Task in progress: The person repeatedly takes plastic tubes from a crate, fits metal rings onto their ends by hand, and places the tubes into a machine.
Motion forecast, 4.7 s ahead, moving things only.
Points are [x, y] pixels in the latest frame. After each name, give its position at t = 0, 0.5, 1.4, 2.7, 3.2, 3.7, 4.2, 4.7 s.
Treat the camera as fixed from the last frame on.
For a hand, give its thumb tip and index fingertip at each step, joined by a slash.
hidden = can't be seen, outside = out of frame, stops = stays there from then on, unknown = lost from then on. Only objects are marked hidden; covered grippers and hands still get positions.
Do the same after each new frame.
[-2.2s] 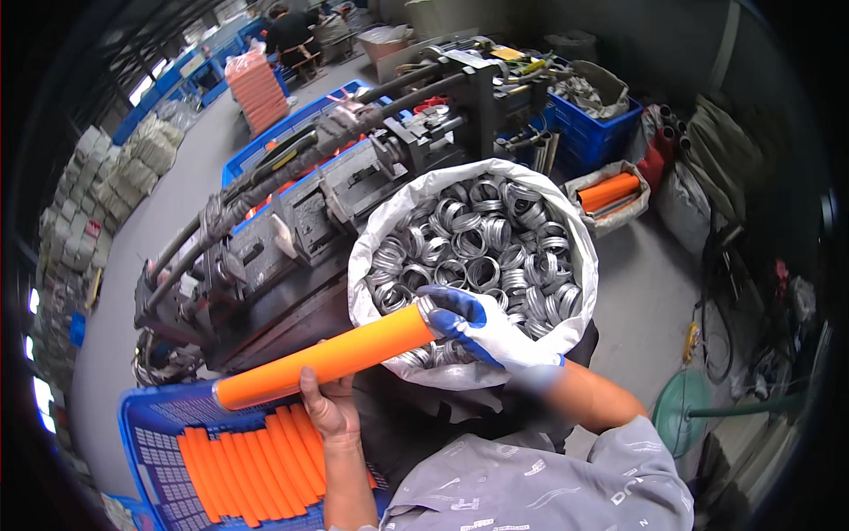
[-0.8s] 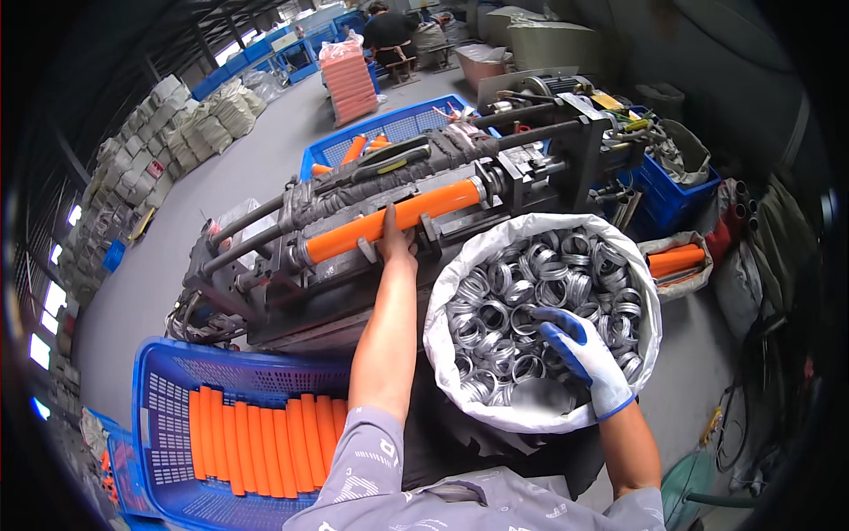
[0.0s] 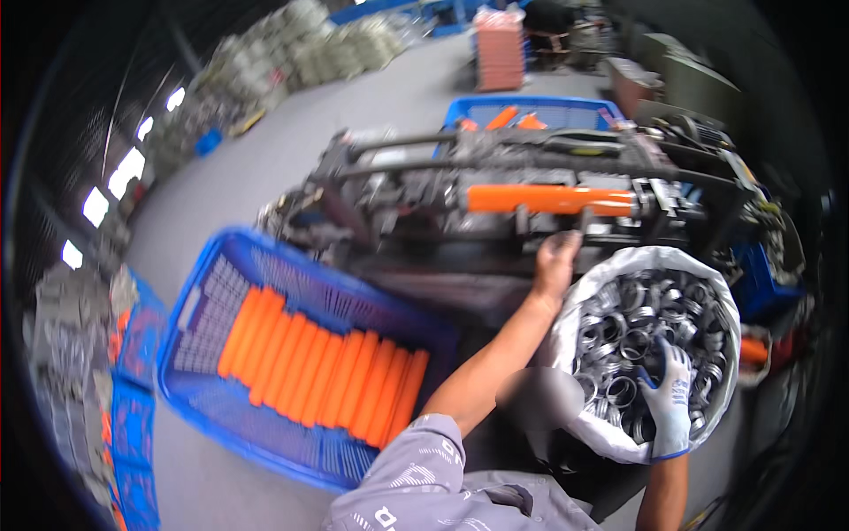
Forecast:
orange plastic tube: [409, 396] [409, 396] [389, 378] [523, 378] [519, 372] [451, 331] [492, 354] [502, 354]
threaded metal ring: hidden hidden hidden [646, 382] [639, 378] [332, 177] [368, 272] [358, 283]
threaded metal ring: hidden hidden hidden [635, 406] [631, 401] [646, 362] [624, 397] [622, 385]
left hand: [560, 225]/[559, 223] [572, 213]/[568, 203] [407, 395]/[392, 389] [525, 392]/[551, 359] [520, 387]/[545, 352] [474, 337]/[482, 306] [434, 321]/[477, 313] [449, 327]/[486, 321]
right hand: [635, 373]/[653, 337] [666, 363]/[665, 341] [642, 387]/[652, 356] [652, 397]/[651, 374] [642, 391]/[644, 350] [674, 381]/[655, 369] [607, 427]/[627, 379] [629, 411]/[641, 356]

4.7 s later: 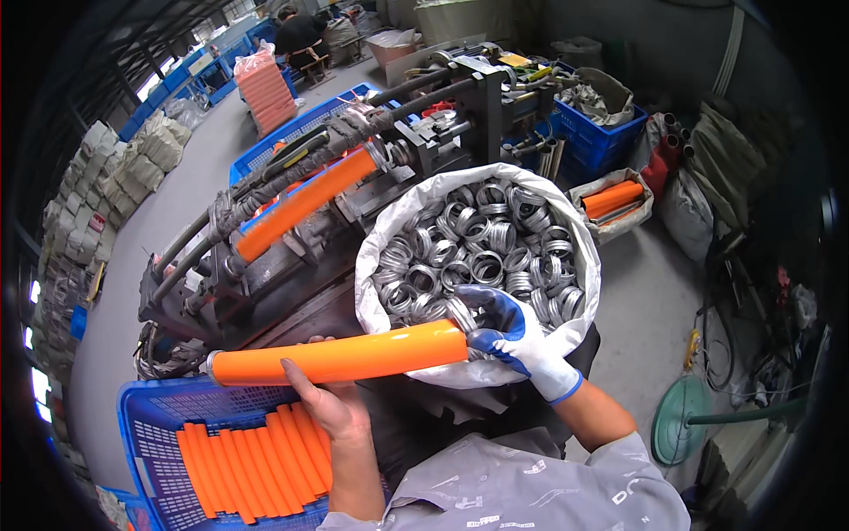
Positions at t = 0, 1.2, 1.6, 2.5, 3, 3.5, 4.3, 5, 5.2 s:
orange plastic tube: [340, 360] [337, 307] [305, 198] [314, 210] [319, 209] [312, 209] stops
orange plastic tube: hidden hidden hidden hidden hidden [325, 434] [353, 438] [269, 374] [328, 331]
threaded metal ring: [212, 368] [255, 332] [227, 247] [239, 257] stops
threaded metal ring: [462, 323] [433, 271] [384, 156] [388, 164] [393, 165] [379, 166] stops
threaded metal ring: hidden hidden hidden hidden hidden hidden hidden [501, 270] [484, 284]
left hand: [278, 364]/[307, 342] [298, 309]/[328, 295] [289, 193]/[299, 194] [311, 202]/[315, 206] [309, 199]/[316, 208] [325, 300]/[323, 300] [363, 448]/[354, 461] [304, 393]/[278, 382] [331, 372]/[307, 338]
right hand: [471, 343]/[461, 289] [504, 255]/[517, 213] [487, 272]/[498, 241] [494, 270]/[501, 245] [496, 280]/[507, 237] [526, 272]/[523, 245] [560, 266]/[552, 232] [497, 285]/[499, 269] [514, 269]/[477, 277]

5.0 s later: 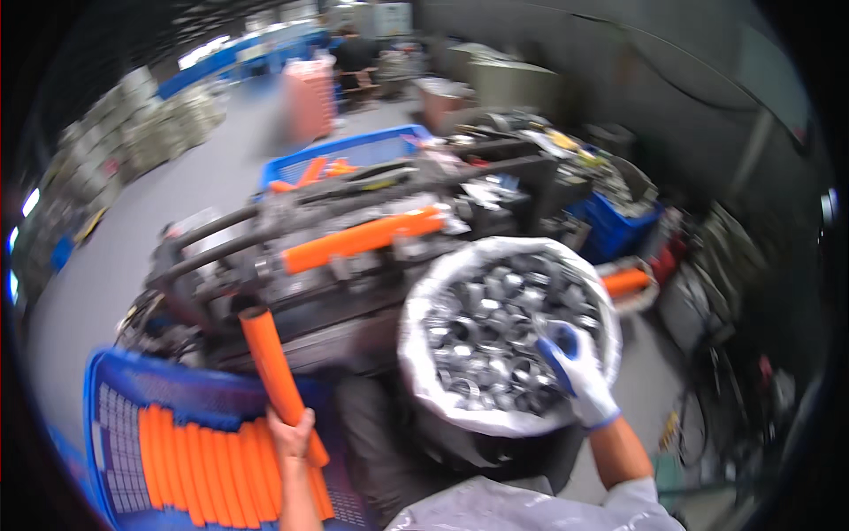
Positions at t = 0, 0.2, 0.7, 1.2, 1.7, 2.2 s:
orange plastic tube: [281, 385] [384, 361] [433, 405] [430, 403] [429, 404] [395, 388]
threaded metal ring: [550, 335] [539, 344] [540, 364] [540, 366] [528, 365] [410, 309]
left hand: [312, 413]/[285, 395] [367, 400]/[351, 362] [400, 427]/[408, 387] [403, 423]/[413, 385] [405, 423]/[409, 387] [394, 436]/[385, 392]
right hand: [546, 347]/[547, 333] [566, 335]/[534, 337] [552, 375]/[534, 337] [527, 379]/[532, 324] [517, 374]/[524, 325] [552, 346]/[555, 327]

